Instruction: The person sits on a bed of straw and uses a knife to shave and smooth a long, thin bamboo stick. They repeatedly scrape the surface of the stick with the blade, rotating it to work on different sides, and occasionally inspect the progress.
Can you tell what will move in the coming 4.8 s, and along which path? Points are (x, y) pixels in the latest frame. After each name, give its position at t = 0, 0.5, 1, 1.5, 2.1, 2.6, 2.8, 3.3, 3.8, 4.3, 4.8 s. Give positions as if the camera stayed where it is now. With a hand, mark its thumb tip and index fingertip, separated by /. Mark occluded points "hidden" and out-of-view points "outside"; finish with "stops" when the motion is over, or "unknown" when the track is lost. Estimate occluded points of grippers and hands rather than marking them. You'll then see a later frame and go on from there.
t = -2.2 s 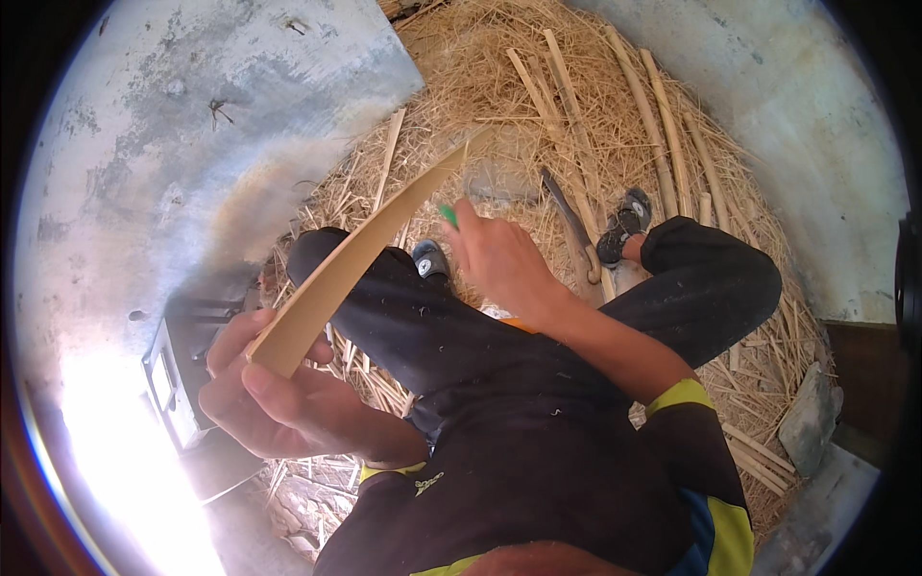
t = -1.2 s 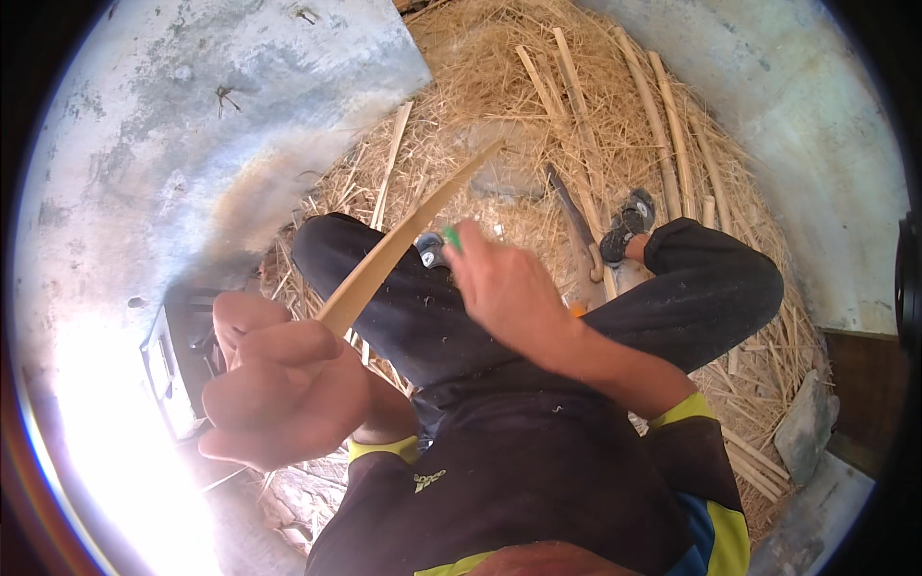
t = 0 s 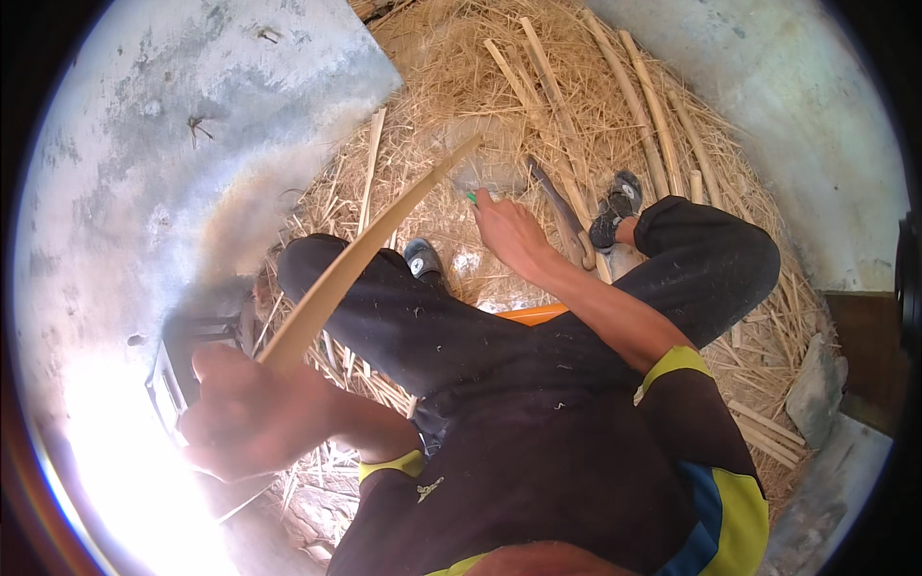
long thin bamboo strip: (360, 252) (352, 239) (344, 246) (296, 290) (298, 307) (324, 289) (321, 289) (322, 274) (335, 254) (340, 253) (360, 243)
green-handled knife: (470, 196) (453, 192) (431, 198) (411, 213) (380, 266) (398, 253) (399, 241) (410, 220) (446, 202) (445, 190) (505, 182)
left hand: (184, 450)/(227, 407) (166, 428)/(201, 377) (166, 425)/(205, 379) (163, 407)/(177, 376) (194, 357)/(171, 390) (204, 345)/(176, 387) (201, 342)/(193, 378) (190, 339)/(182, 374) (181, 341)/(191, 377) (185, 344)/(219, 379) (201, 371)/(232, 394)
right hand: (466, 210)/(478, 205) (452, 211)/(464, 205) (448, 211)/(459, 207) (419, 237)/(430, 233) (388, 298)/(409, 284) (406, 271)/(424, 261) (417, 258)/(435, 249) (427, 230)/(444, 226) (448, 213)/(462, 209) (453, 204)/(462, 201) (499, 193)/(507, 187)

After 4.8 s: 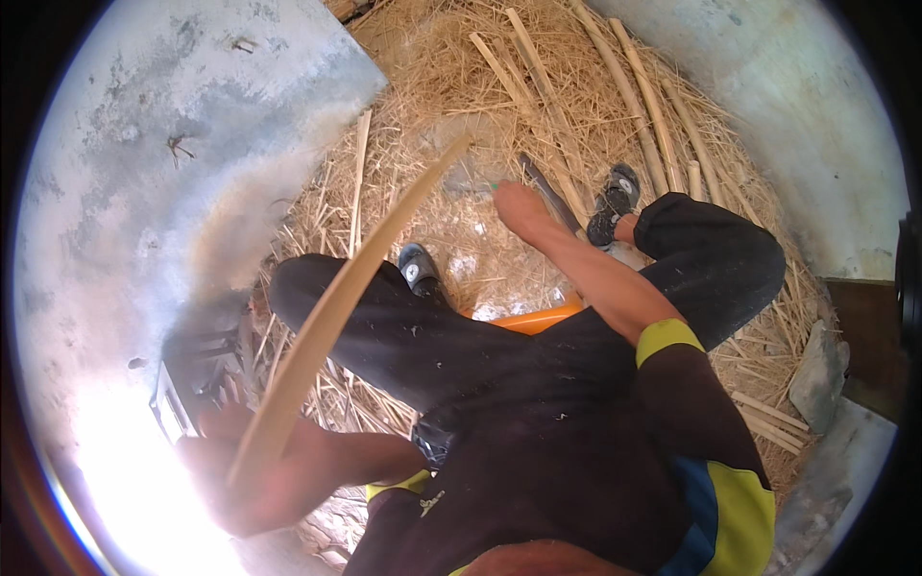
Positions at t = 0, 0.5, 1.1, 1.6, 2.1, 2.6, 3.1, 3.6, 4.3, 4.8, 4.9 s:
long thin bamboo strip: (343, 291) (356, 291) (357, 292) (358, 285) (343, 312) (328, 362) (350, 341) (335, 329) (312, 319) (285, 331) (275, 335)
green-handled knife: (493, 187) (439, 220) (426, 225) (441, 199) (424, 220) (407, 301) (406, 288) (400, 270) (418, 225) (384, 234) (371, 237)
left hand: (203, 444)/(237, 455) (256, 522)/(287, 501) (246, 523)/(277, 497) (236, 516)/(265, 495) (251, 530)/(288, 501) (277, 524)/(314, 484) (270, 523)/(309, 488) (240, 505)/(284, 479) (203, 468)/(242, 453) (184, 454)/(215, 433) (184, 452)/(213, 432)
right hand: (487, 200)/(495, 192) (437, 224)/(450, 237) (440, 222)/(456, 235) (454, 202)/(467, 216) (431, 222)/(453, 240) (416, 330)/(438, 332) (425, 298)/(438, 296) (417, 270)/(435, 273) (417, 232)/(437, 245) (385, 244)/(411, 257) (385, 242)/(412, 254)

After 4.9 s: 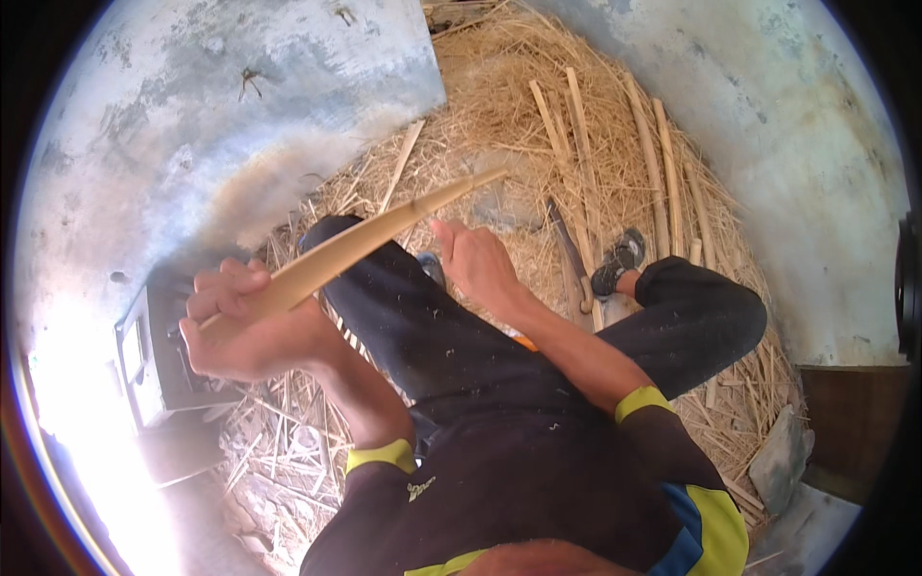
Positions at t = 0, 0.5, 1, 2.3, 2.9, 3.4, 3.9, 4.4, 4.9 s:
long thin bamboo strip: (360, 240) (369, 246) (378, 240) (386, 228) (404, 239) (401, 246) (396, 259) (410, 257) (400, 252)
green-handled knife: (429, 219) (450, 219) (485, 206) (503, 206) (428, 278) (418, 262) (430, 261) (436, 257) (446, 238)
left hand: (191, 323)/(240, 314) (195, 333)/(250, 325) (202, 344)/(262, 333) (192, 344)/(250, 340) (243, 369)/(319, 349) (218, 350)/(296, 342) (215, 348)/(293, 335) (222, 351)/(298, 334) (206, 346)/(281, 322)
right hand: (443, 226)/(457, 248) (458, 218)/(471, 239) (484, 209)/(492, 228) (501, 213)/(509, 229) (442, 273)/(457, 291) (431, 280)/(444, 290) (431, 279)/(455, 296) (445, 265)/(454, 274) (466, 236)/(471, 260)

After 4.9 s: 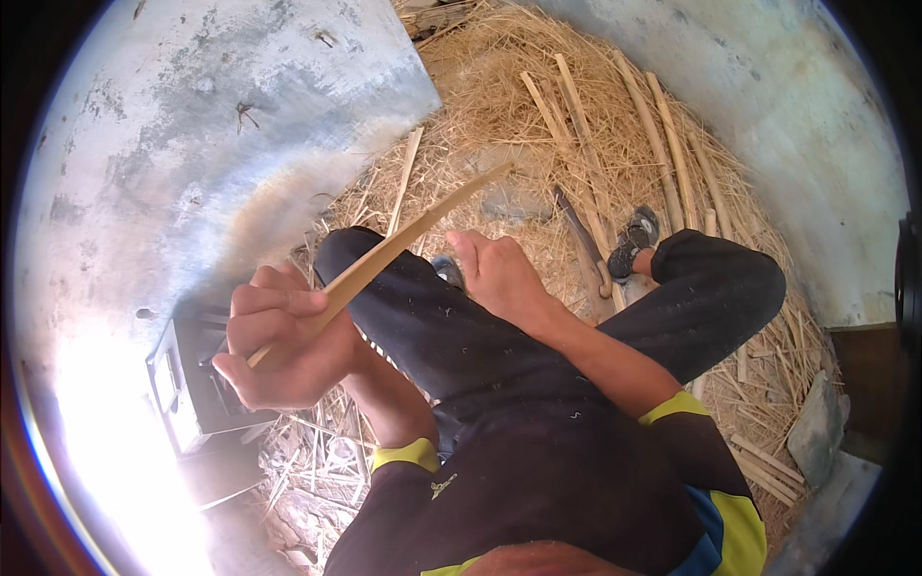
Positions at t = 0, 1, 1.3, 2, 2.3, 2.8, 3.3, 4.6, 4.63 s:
long thin bamboo strip: (386, 252) (388, 239) (387, 242) (406, 224) (394, 225) (391, 225) (395, 222) (397, 242) (397, 241)
green-handled knife: (448, 235) (452, 219) (484, 217) (475, 208) (461, 210) (469, 205) (508, 193) (459, 238) (453, 246)
left hand: (219, 355)/(285, 328) (211, 337)/(259, 322) (209, 339)/(265, 327) (222, 341)/(272, 337) (214, 327)/(259, 329) (206, 335)/(259, 330) (213, 337)/(270, 329) (250, 367)/(329, 345) (255, 371)/(333, 348)
right hand: (466, 231)/(477, 254) (463, 222)/(475, 251) (483, 223)/(494, 237) (472, 212)/(480, 237) (468, 205)/(478, 229) (472, 210)/(485, 231) (501, 197)/(512, 221) (465, 239)/(474, 256) (461, 245)/(469, 264)

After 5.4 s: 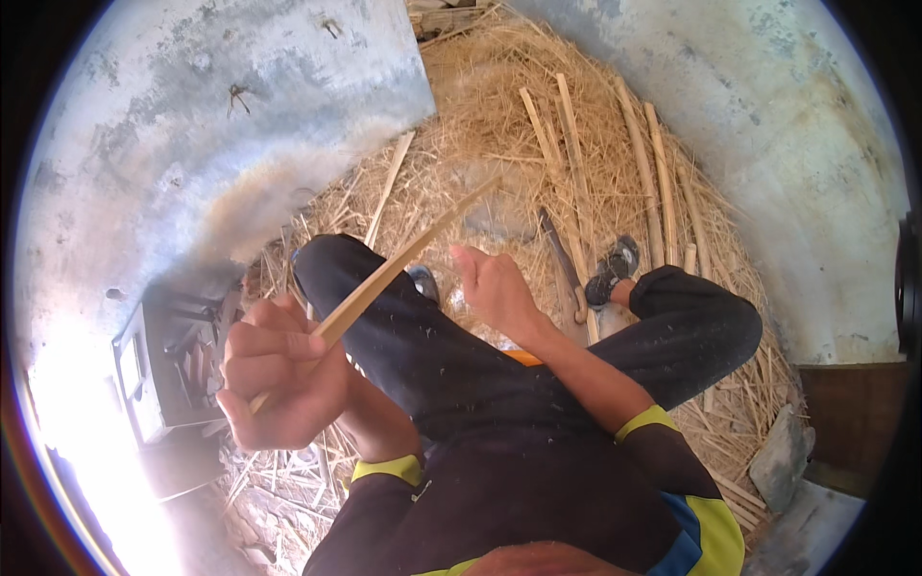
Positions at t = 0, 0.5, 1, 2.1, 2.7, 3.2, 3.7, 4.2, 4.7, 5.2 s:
long thin bamboo strip: (392, 268) (353, 260) (361, 268) (379, 254) (386, 257) (385, 259) (398, 269) (406, 281) (426, 274) (418, 268)
green-handled knife: (451, 248) (424, 240) (436, 238) (445, 221) (457, 219) (439, 236) (430, 240) (430, 253) (430, 280) (470, 256)
left hand: (226, 395)/(292, 378) (193, 356)/(250, 342) (201, 354)/(262, 338) (203, 354)/(259, 343) (217, 362)/(281, 344) (215, 370)/(295, 348) (233, 381)/(320, 358) (261, 389)/(333, 367) (278, 396)/(344, 365) (286, 412)/(333, 376)
right hand: (457, 249)/(467, 269) (429, 250)/(447, 266) (441, 241)/(457, 259) (445, 225)/(452, 250) (464, 221)/(476, 247) (454, 252)/(453, 263) (447, 257)/(459, 274) (450, 276)/(462, 287) (454, 290)/(460, 298) (477, 265)/(489, 285)

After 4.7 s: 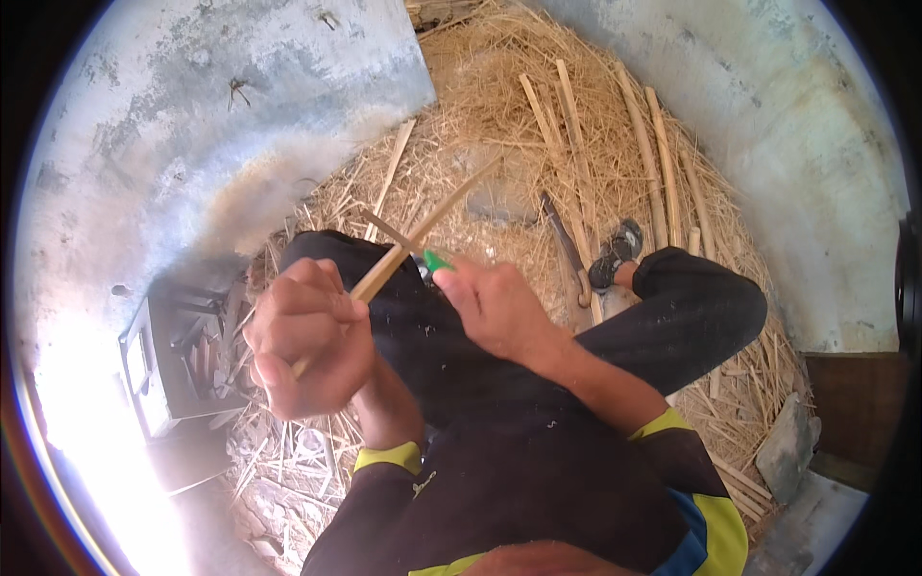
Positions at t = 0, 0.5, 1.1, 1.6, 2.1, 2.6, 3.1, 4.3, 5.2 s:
long thin bamboo strip: (413, 239) (407, 234) (403, 240) (380, 267) (383, 242) (402, 229) (388, 237) (409, 235) (419, 218)
green-handled knife: (426, 256) (467, 234) (441, 238) (475, 201) (510, 215) (418, 246) (401, 252) (427, 252) (436, 246)
left hand: (265, 361)/(334, 333) (274, 378)/(323, 345) (269, 392)/(327, 356) (248, 361)/(311, 331) (235, 347)/(293, 323) (241, 341)/(288, 327) (237, 340)/(280, 326) (267, 339)/(306, 315) (259, 350)/(317, 325)
right hand: (450, 265)/(457, 275) (474, 242)/(487, 263) (455, 246)/(473, 265) (481, 208)/(494, 225) (517, 210)/(528, 243) (434, 253)/(449, 283) (413, 264)/(435, 287) (446, 257)/(459, 280) (449, 255)/(463, 278)

